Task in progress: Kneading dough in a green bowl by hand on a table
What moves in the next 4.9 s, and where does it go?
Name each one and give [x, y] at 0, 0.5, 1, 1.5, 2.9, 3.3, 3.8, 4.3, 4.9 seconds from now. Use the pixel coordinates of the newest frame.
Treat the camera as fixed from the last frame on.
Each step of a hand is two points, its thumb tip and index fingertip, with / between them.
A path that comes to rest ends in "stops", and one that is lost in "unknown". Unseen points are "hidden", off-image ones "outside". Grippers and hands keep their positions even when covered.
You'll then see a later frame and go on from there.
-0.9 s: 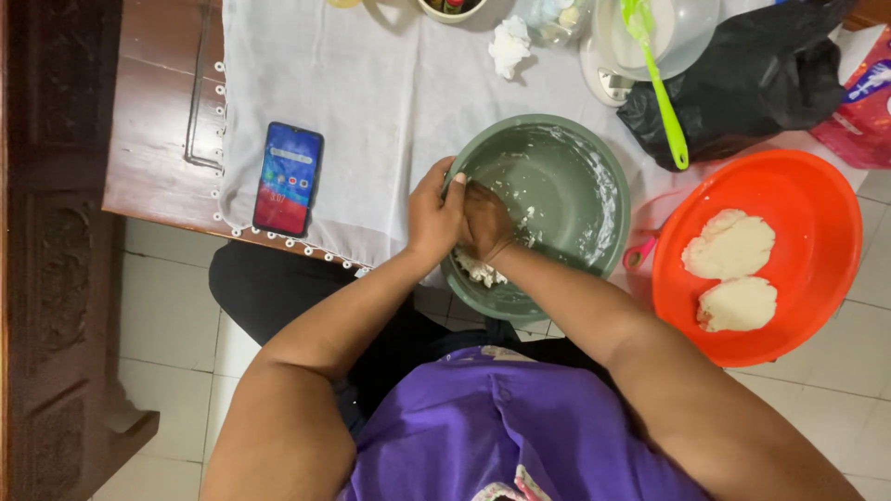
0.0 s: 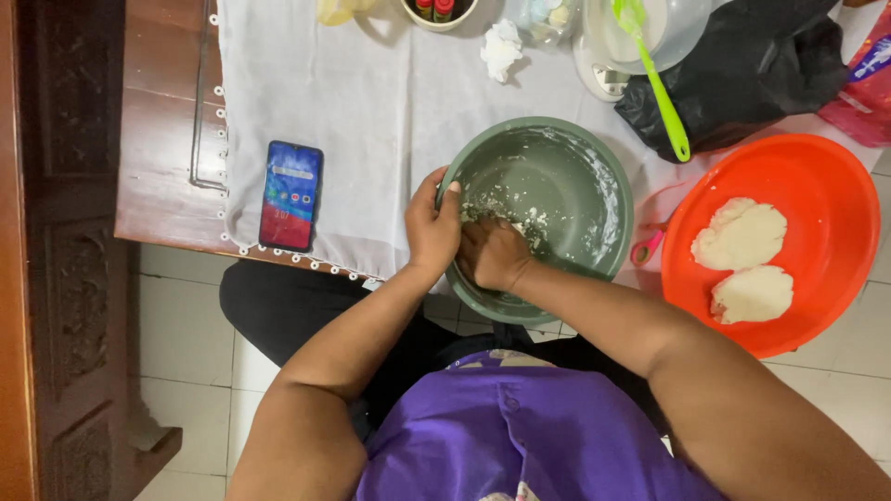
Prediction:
left hand: [453, 185]/[451, 165] [443, 215]/[433, 195] [452, 184]/[447, 169] [451, 188]/[448, 172] [463, 188]/[459, 169] [465, 183]/[461, 168] [456, 189]/[455, 172] [458, 181]/[455, 165] [461, 207]/[455, 189]
right hand: [457, 255]/[462, 243] [480, 218]/[490, 213] [451, 224]/[457, 225] [444, 207]/[450, 211] [498, 215]/[498, 194] [453, 223]/[458, 217] [468, 194]/[479, 212] [464, 256]/[470, 248] [471, 231]/[481, 234]

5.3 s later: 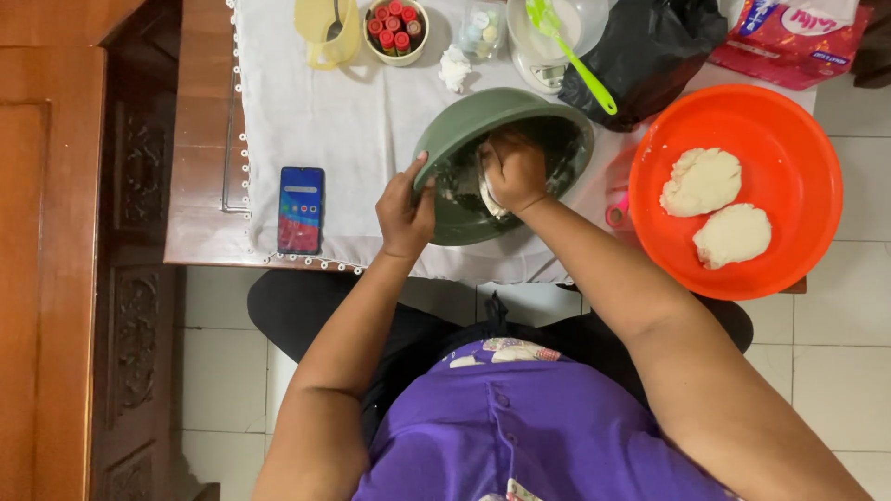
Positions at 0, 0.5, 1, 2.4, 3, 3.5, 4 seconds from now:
green plastic bowl: [501, 164] [504, 184] [513, 173] [511, 187] stops
crumbly white dough lump: [494, 191] [492, 219] [487, 235] [493, 239] [484, 236] stops
left hand: [428, 182]/[423, 157] [439, 150]/[438, 142] [446, 209]/[434, 193] [439, 171]/[439, 159] [442, 179]/[432, 166] [440, 182]/[436, 171] [444, 181]/[441, 171]
right hand: [482, 145]/[489, 157] [452, 227]/[464, 225] [460, 209]/[472, 212] [476, 218]/[480, 211] [456, 244]/[458, 235] [481, 198]/[481, 200] [451, 220]/[457, 218]

